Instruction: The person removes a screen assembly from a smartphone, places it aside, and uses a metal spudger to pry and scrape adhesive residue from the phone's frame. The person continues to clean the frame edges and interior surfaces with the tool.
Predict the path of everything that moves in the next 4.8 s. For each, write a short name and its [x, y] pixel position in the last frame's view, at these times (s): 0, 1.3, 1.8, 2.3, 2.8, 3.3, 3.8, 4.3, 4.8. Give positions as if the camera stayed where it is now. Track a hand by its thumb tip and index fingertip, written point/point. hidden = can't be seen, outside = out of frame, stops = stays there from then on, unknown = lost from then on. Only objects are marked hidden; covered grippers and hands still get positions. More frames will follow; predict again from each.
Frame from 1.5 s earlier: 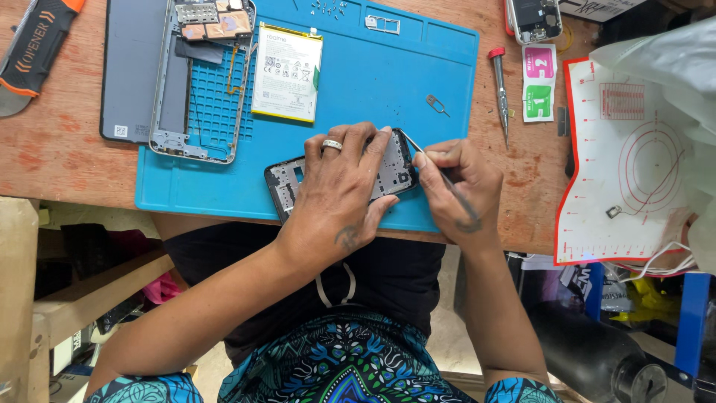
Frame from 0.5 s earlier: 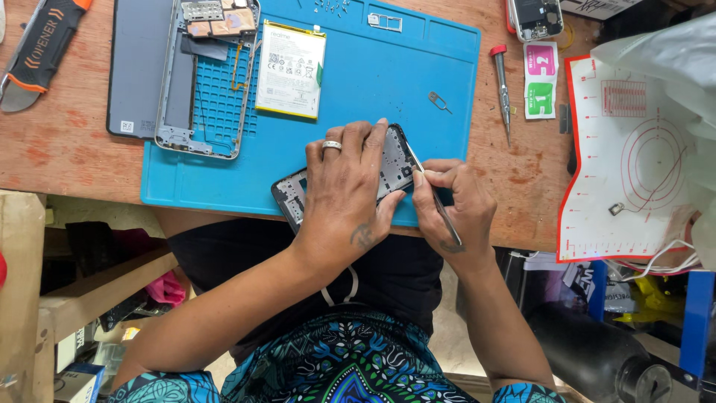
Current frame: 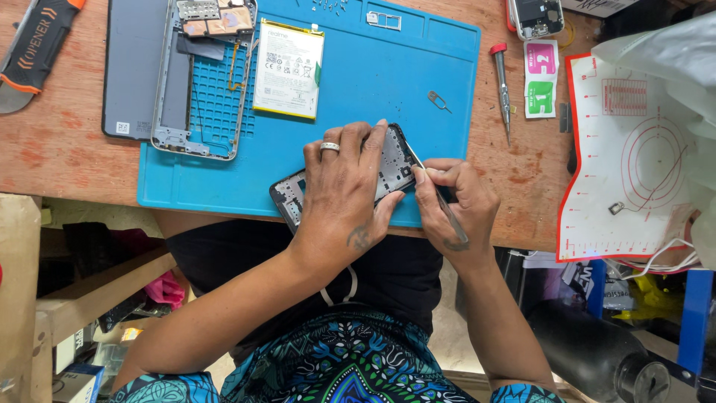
metal tweezers: [434, 188] [432, 190] [429, 192] [437, 192] [459, 191] [483, 192] [518, 204] [482, 184] [475, 185]
left hand: [398, 200]/[381, 124] [398, 198]/[381, 124] [398, 198]/[380, 124] [397, 197]/[381, 125] [398, 198]/[381, 123] [422, 207]/[421, 152] [426, 245]/[384, 257] [403, 201]/[393, 141] [400, 201]/[390, 140]
right hand: [420, 171]/[430, 179] [420, 175]/[431, 180] [416, 175]/[430, 183] [422, 175]/[436, 185] [444, 167]/[452, 168] [476, 196]/[462, 177] [500, 206]/[485, 191] [442, 176]/[450, 164] [435, 172]/[442, 162]

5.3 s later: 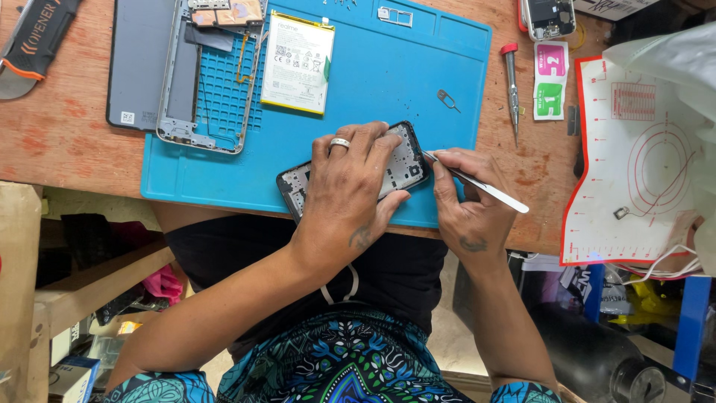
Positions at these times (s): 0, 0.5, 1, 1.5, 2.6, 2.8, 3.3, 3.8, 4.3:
metal tweezers: [477, 182] [472, 176] [472, 175] [476, 170] [477, 168] [474, 171] [473, 168] [474, 167] [478, 173]

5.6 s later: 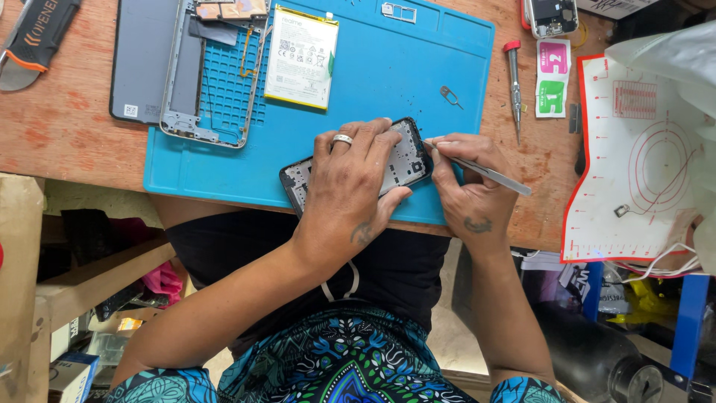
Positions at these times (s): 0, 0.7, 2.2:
metal tweezers: [477, 167] [499, 145] [451, 94]
right hand: [435, 153]/[442, 146] [451, 142]/[465, 126] [429, 131]/[427, 105]

